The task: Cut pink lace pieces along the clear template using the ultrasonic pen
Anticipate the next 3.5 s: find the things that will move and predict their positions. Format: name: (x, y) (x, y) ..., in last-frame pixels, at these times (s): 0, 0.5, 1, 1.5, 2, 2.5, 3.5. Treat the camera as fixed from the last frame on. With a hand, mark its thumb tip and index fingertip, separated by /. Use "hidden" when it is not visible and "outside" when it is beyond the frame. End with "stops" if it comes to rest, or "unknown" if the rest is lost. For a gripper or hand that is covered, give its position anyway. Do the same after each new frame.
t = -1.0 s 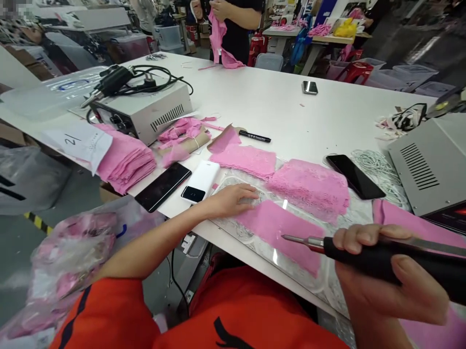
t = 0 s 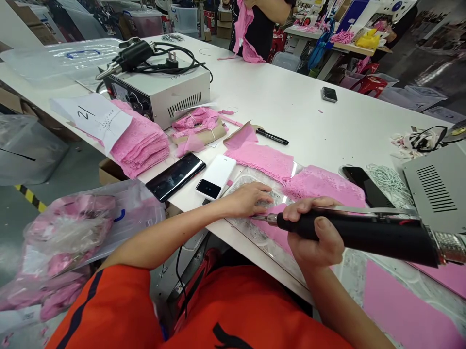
black ultrasonic cutting pen: (362, 234) (361, 232) (357, 230) (399, 225) (377, 220) (360, 220) (362, 216)
left hand: (266, 213)/(272, 205) (266, 213)/(271, 206) (266, 212)/(272, 206) (246, 221)/(261, 221) (237, 235)/(252, 230) (240, 235)/(253, 230) (241, 236)/(255, 228)
right hand: (317, 218)/(315, 207) (316, 217)/(315, 205) (307, 215)/(312, 211) (351, 204)/(351, 198) (324, 206)/(324, 197) (313, 208)/(313, 199) (317, 202)/(322, 197)

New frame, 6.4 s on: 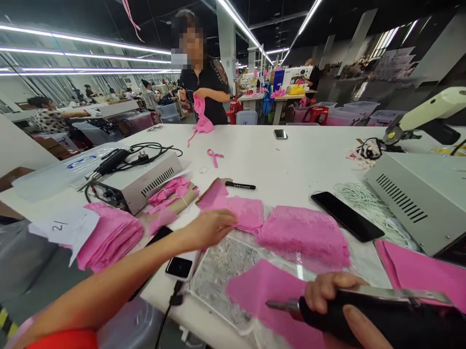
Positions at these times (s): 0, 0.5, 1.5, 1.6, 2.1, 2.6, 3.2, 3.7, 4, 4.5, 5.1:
black ultrasonic cutting pen: (393, 320) hidden outside outside outside outside outside outside outside (355, 266) (347, 265)
left hand: (231, 230)/(240, 228) (248, 336)/(269, 326) (315, 342)/(329, 331) (315, 343)/(330, 332) (314, 341)/(329, 330) outside/(331, 346) (272, 310)/(281, 290) (274, 307)/(280, 286) (274, 308)/(279, 286) (275, 312)/(276, 284) (275, 313)/(274, 285)
right hand: (344, 304)/(340, 293) outside outside outside outside outside (450, 323)/(455, 311) outside (444, 309)/(441, 297) (310, 248)/(316, 247) (306, 247)/(312, 247)

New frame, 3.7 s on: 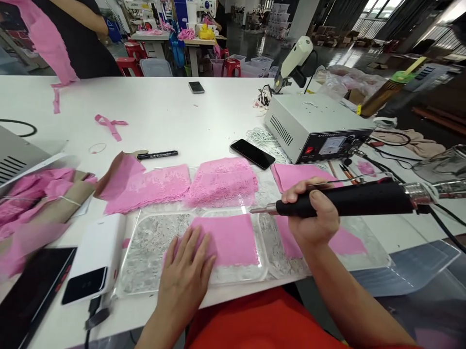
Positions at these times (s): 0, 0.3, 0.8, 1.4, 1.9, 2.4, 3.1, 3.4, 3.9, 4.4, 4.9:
black ultrasonic cutting pen: (351, 201) (327, 201) (246, 192) (242, 195) (243, 198) (234, 205) (222, 215) (221, 217) (213, 224) (198, 235) (238, 198)
left hand: (208, 254)/(210, 235) (208, 254)/(209, 236) (209, 257)/(206, 236) (209, 258)/(205, 237) (197, 274)/(195, 255) (185, 281)/(184, 262) (182, 286)/(178, 268) (179, 287)/(177, 270) stops
right hand: (310, 192)/(311, 187) (289, 195)/(288, 188) (216, 194)/(222, 190) (213, 195)/(219, 192) (215, 199)/(221, 195) (206, 207)/(211, 202) (194, 219)/(199, 211) (193, 222)/(199, 216) (183, 230)/(188, 221) (168, 242)/(173, 232) (206, 202)/(211, 196)

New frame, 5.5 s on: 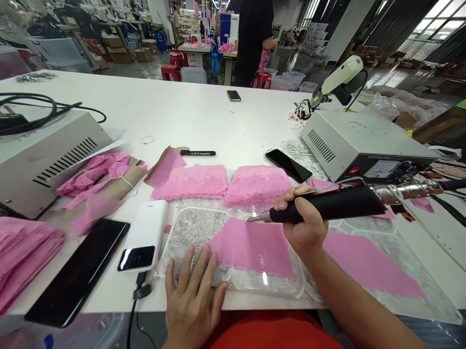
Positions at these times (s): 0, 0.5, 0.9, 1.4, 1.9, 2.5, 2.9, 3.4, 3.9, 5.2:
black ultrasonic cutting pen: (333, 204) (329, 204) (360, 202) (363, 210) (406, 219) (403, 218) (418, 233) (419, 232) (441, 253) outside
left hand: (225, 278)/(219, 256) (223, 277)/(220, 255) (220, 276)/(219, 254) (220, 275)/(219, 254) (220, 277)/(220, 255) (220, 276)/(220, 254) (224, 274)/(222, 252) (222, 272)/(223, 252) (221, 272)/(222, 252) (335, 272)/(341, 259)
right hand: (295, 199)/(298, 195) (293, 200)/(296, 198) (316, 198)/(318, 195) (319, 203)/(321, 203) (358, 208)/(360, 205) (354, 208)/(355, 209) (367, 222)/(366, 216) (363, 222)/(364, 219) (383, 242)/(377, 235) (427, 214)/(421, 211)

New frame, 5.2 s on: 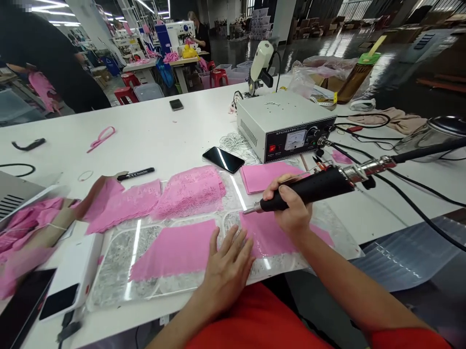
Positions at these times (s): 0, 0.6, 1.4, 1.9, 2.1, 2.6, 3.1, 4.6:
black ultrasonic cutting pen: (312, 188) (303, 188) (310, 194) (306, 193) (310, 195) (307, 197) (354, 190) (361, 191)
left hand: (249, 254)/(254, 241) (254, 256)/(255, 237) (248, 271)/(253, 257) (250, 272)/(254, 256) (250, 273)/(254, 261) (251, 273)/(255, 260) (255, 256)/(253, 234) (252, 250)/(254, 230)
right hand: (280, 187)/(282, 184) (274, 187)/(277, 183) (282, 199)/(281, 194) (277, 198)/(279, 194) (284, 203)/(281, 198) (278, 207)/(278, 204) (315, 186)/(319, 184) (321, 186)/(324, 189)

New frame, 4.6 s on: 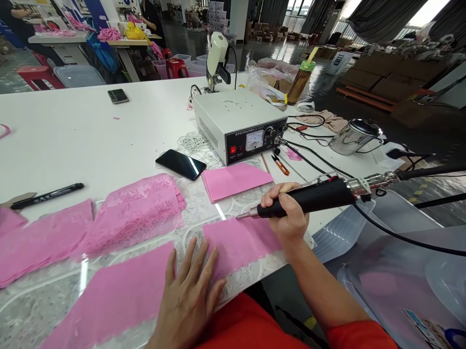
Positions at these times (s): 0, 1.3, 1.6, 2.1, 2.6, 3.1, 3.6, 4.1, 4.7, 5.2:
black ultrasonic cutting pen: (312, 199) (351, 197) (368, 204) (366, 202) (402, 215) (441, 226) (449, 231) (461, 231) (414, 246) (339, 247)
pink lace piece: (242, 241) (242, 241) (242, 241) (242, 241) (242, 241) (242, 241) (242, 241) (242, 241) (253, 246) (200, 253)
right hand: (278, 195)/(281, 197) (310, 191)/(315, 191) (323, 198)/(326, 197) (320, 197)/(324, 196) (343, 208)/(344, 207) (363, 214)/(364, 212) (368, 217)/(368, 216) (388, 207)/(397, 207) (360, 218)/(388, 223) (275, 287)/(272, 276)

